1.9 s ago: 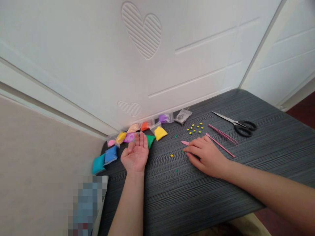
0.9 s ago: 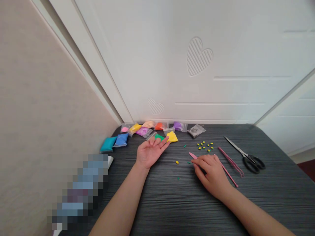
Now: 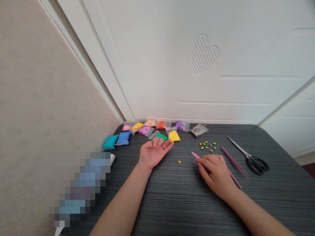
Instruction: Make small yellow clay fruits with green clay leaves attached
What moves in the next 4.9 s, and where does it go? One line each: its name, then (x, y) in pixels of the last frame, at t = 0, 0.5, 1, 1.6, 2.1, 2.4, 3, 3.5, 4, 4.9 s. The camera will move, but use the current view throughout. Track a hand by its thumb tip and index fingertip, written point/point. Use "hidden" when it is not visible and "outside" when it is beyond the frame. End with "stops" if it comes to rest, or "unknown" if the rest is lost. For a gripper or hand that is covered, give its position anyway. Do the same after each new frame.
left hand: (157, 144)/(153, 148) (157, 144)/(153, 148) (160, 145)/(155, 147) (160, 141)/(157, 142) (160, 142)/(158, 141) (160, 142)/(158, 141) stops
right hand: (200, 165)/(195, 163) (200, 165)/(196, 163) (199, 168)/(195, 164) (189, 187)/(182, 178) (188, 188)/(182, 179) (189, 188)/(182, 180) (186, 188)/(180, 177) (187, 187)/(181, 178) (188, 188)/(182, 180) (188, 185)/(182, 177)

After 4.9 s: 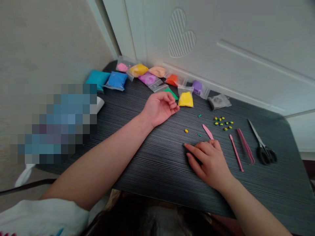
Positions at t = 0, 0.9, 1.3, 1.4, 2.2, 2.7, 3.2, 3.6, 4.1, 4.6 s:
right hand: (190, 157)/(184, 147) (190, 158)/(185, 148) (191, 153)/(187, 146) (191, 152)/(189, 148) (186, 148)/(186, 147) (187, 153)/(187, 148) (191, 155)/(187, 147) (188, 156)/(184, 147) stops

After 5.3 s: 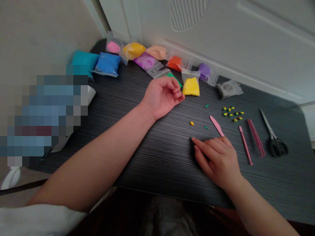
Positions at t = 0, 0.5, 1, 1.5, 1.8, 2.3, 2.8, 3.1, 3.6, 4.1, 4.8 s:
small green clay leaf: (191, 138) (194, 138) (197, 138) (200, 138) (201, 138) (204, 137) (220, 141) (223, 142) (224, 142) (221, 134) (221, 134)
left hand: (176, 82)/(172, 86) (176, 82)/(172, 85) (176, 82)/(173, 87) (177, 83)/(174, 87) (177, 84)/(174, 87) (183, 92)/(186, 91) (214, 137)/(217, 134) (218, 143)/(223, 142) (217, 142)/(222, 142) (216, 135)/(218, 133) (216, 135)/(218, 134)
right hand: (197, 151)/(192, 140) (195, 151)/(191, 141) (196, 151)/(191, 141) (203, 145)/(201, 138) (204, 145)/(202, 139) (207, 143)/(205, 138) (221, 147)/(220, 141) (222, 148)/(221, 144) (222, 148)/(225, 138) (225, 139)/(219, 134) (224, 142)/(225, 135)

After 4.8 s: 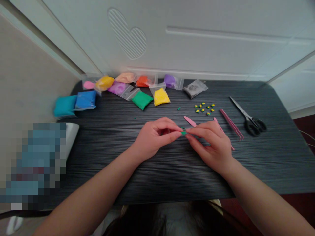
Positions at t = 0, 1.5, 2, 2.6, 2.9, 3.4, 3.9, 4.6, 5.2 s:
small green clay leaf: (184, 133) (182, 142) (186, 139) hidden hidden hidden hidden hidden hidden
right hand: (191, 139)/(187, 132) (187, 145)/(184, 142) (189, 140)/(187, 139) unknown

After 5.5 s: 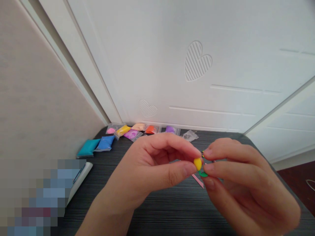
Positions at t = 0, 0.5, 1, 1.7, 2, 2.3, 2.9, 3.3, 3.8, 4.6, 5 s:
small green clay leaf: (203, 174) (202, 174) (207, 168) (208, 164) (208, 163) (208, 162) (205, 157) (207, 158) (207, 158) (207, 159) (208, 168)
left hand: (190, 169)/(199, 156) (192, 171)/(201, 157) (192, 170)/(201, 156) (194, 170)/(201, 158) (194, 170)/(203, 155) (197, 168)/(206, 158) (195, 168)/(201, 155) (197, 170)/(205, 156) (197, 167)/(204, 155) (197, 167)/(203, 152) (198, 171)/(213, 156)
right hand: (203, 177)/(207, 171) (203, 178)/(205, 173) (206, 174)/(210, 166) (207, 170)/(210, 162) (207, 170)/(209, 160) (207, 168)/(208, 158) (204, 172)/(212, 165) (205, 171)/(210, 164) (204, 170)/(209, 164) (204, 171)/(211, 166) (212, 173)/(208, 163)

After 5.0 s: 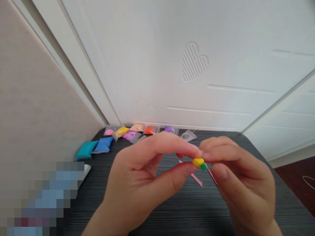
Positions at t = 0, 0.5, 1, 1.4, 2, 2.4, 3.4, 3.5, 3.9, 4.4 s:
small green clay leaf: (204, 167) (204, 173) (191, 166) (191, 164) (197, 160) (196, 161) (193, 158) (193, 158) (198, 159) (192, 160)
small yellow clay fruit: (198, 162) (201, 165) (193, 159) (192, 159) (200, 155) (198, 156) (197, 158) (198, 158) (203, 158) (196, 159)
left hand: (194, 169)/(207, 155) (191, 168)/(203, 149) (186, 161)/(192, 146) (187, 161)/(191, 147) (194, 175)/(198, 153) (189, 168)/(198, 151) (189, 166)/(202, 149) (189, 168)/(203, 152) (194, 168)/(199, 149) (189, 165)/(194, 149)
right hand: (208, 172)/(203, 161) (204, 173)/(204, 165) (197, 170)/(198, 161) (197, 169)/(196, 160) (202, 165)/(204, 152) (204, 169)/(205, 156) (198, 168)/(198, 154) (198, 165)/(199, 154) (203, 164)/(203, 154) (198, 164)/(196, 155)

